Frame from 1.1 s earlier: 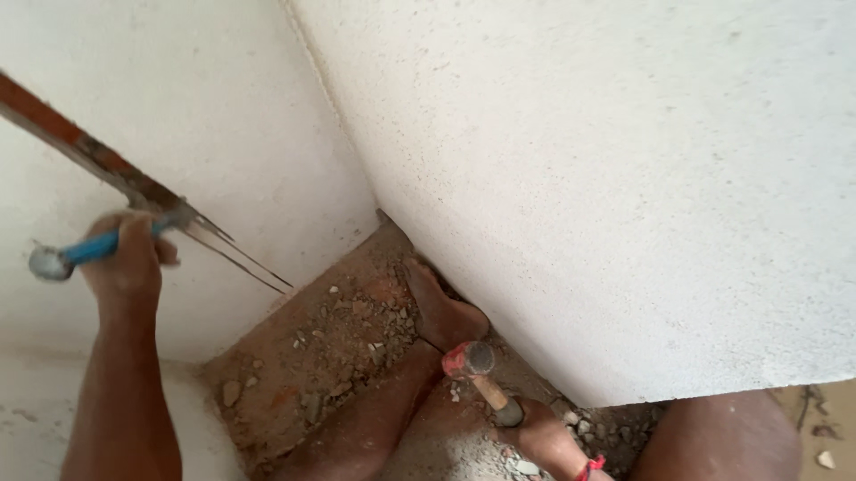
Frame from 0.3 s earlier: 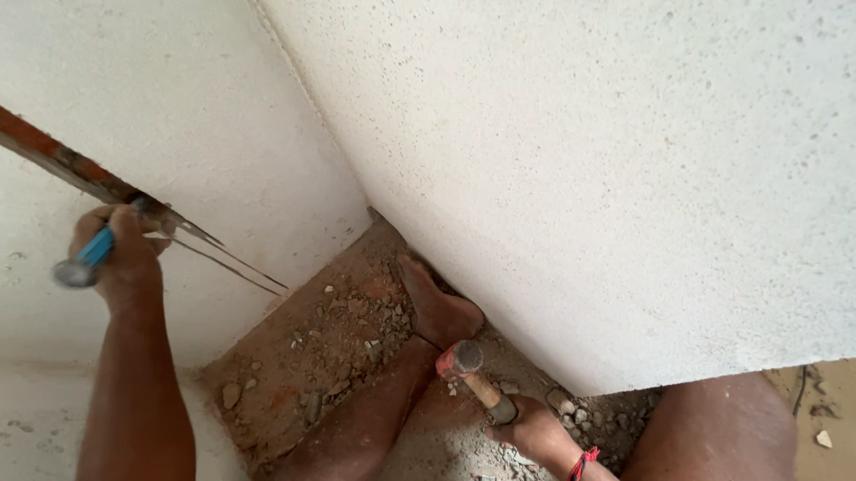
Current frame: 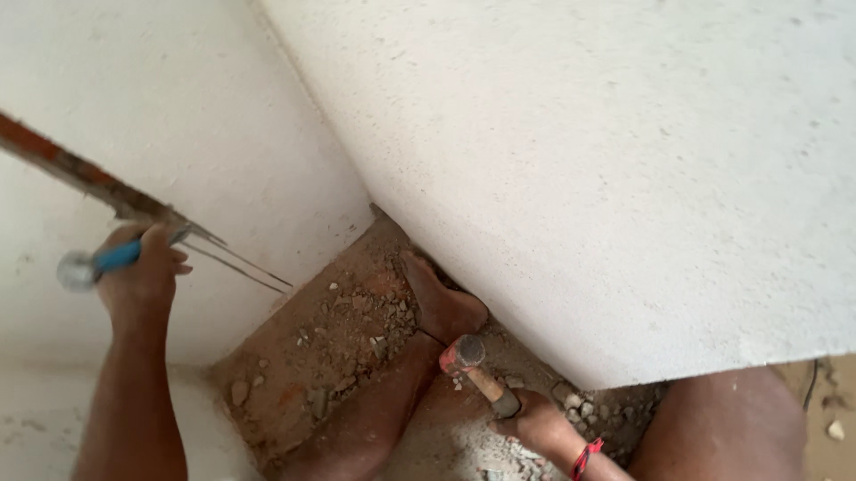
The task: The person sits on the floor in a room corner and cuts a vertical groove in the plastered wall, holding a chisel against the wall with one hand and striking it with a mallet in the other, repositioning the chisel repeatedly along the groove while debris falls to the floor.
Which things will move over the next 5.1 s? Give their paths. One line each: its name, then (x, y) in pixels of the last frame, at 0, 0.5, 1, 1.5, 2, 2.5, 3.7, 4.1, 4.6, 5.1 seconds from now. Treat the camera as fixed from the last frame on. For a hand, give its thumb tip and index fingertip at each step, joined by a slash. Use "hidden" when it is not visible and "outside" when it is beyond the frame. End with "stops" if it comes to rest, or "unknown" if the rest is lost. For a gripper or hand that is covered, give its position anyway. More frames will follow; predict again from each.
blue metal chisel: (126, 254) (180, 306) (320, 388) (429, 408) (468, 420) (460, 426) (446, 440) (454, 445) (458, 441) (458, 438)
red-headed mallet with wooden handle: (487, 382) (501, 377) (517, 401) (503, 408) (503, 408) (503, 408) (503, 408) (512, 416) stops
left hand: (154, 230)/(164, 230) (207, 271)/(218, 273) (330, 356)/(345, 355) (437, 389)/(454, 400) (471, 414)/(475, 408) (464, 415)/(476, 416) (456, 412)/(464, 439) (461, 412)/(466, 430) stops
right hand: (493, 428)/(504, 413) (500, 422)/(514, 418) (511, 419)/(512, 403) (473, 428)/(463, 380) (478, 451)/(469, 436) (472, 473)/(466, 452) (513, 475)/(508, 450) (527, 422)/(527, 396) (533, 411)/(537, 383) (534, 413)/(537, 383)

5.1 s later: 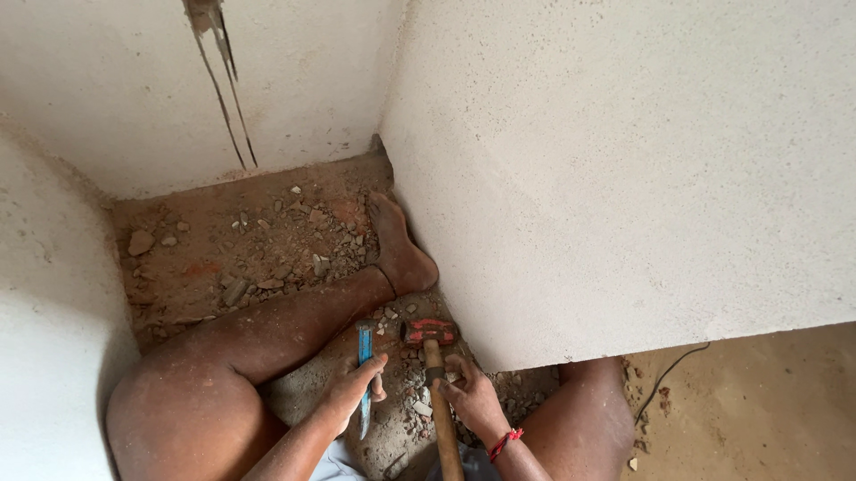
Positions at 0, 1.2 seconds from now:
blue metal chisel: (365, 378) (308, 274)
left hand: (384, 353)/(381, 374) (328, 282)/(313, 289)
right hand: (437, 382)/(447, 361) (429, 387)/(433, 383)

